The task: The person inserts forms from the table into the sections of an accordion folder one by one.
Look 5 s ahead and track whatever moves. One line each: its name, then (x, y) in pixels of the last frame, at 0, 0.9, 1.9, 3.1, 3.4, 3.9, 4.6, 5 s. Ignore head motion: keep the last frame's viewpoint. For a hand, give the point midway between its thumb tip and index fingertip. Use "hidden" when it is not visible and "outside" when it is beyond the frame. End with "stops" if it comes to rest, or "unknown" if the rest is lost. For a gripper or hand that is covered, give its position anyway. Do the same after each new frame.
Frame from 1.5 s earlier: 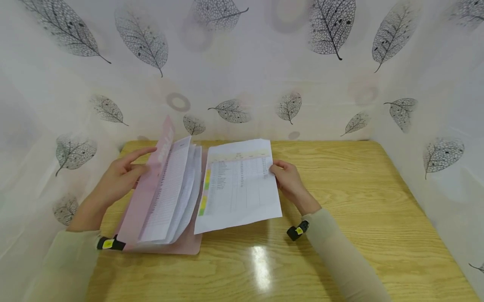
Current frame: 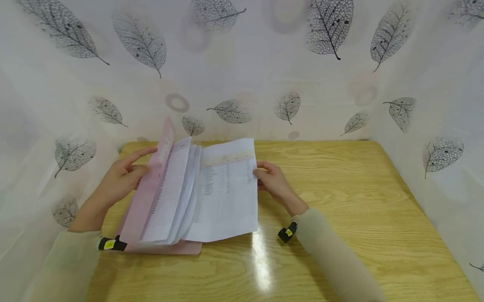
white printed form with yellow-green stripe: (224, 190) (228, 191) (237, 186) (226, 189) (232, 188) (229, 194) (235, 187) (231, 191)
right hand: (252, 168) (254, 164) (264, 163) (253, 161) (253, 159) (251, 168) (253, 171) (248, 173)

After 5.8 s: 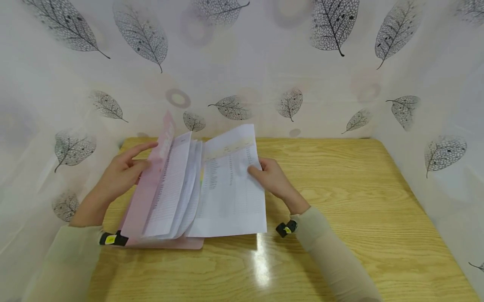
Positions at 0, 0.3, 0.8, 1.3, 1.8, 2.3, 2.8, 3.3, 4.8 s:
white printed form with yellow-green stripe: (228, 184) (223, 186) (219, 187) (242, 167) (241, 167) (238, 170) (230, 175) (231, 174) (234, 175)
right hand: (245, 166) (240, 168) (238, 168) (263, 152) (262, 153) (260, 156) (252, 159) (253, 158) (256, 159)

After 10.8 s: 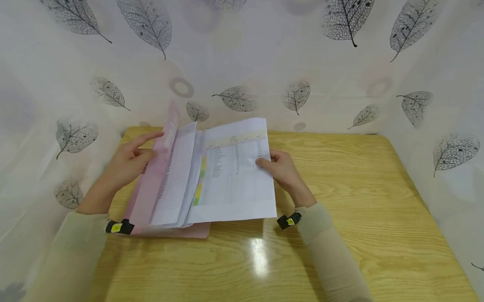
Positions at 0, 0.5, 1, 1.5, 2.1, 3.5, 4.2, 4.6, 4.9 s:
white printed form with yellow-green stripe: (233, 172) (220, 173) (223, 172) (221, 176) (213, 178) (206, 179) (204, 177) (203, 177) hidden
right hand: (255, 159) (242, 161) (244, 160) (244, 165) (234, 167) (217, 169) (208, 170) (207, 170) (212, 169)

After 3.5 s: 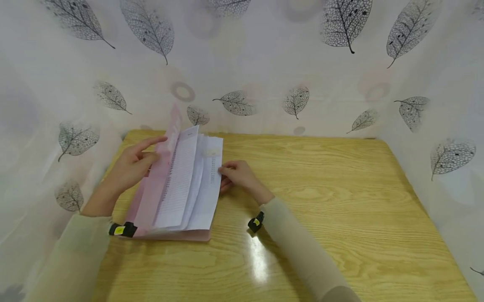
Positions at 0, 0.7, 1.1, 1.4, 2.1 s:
right hand: (217, 172) (209, 173) (207, 173) (212, 171) unknown

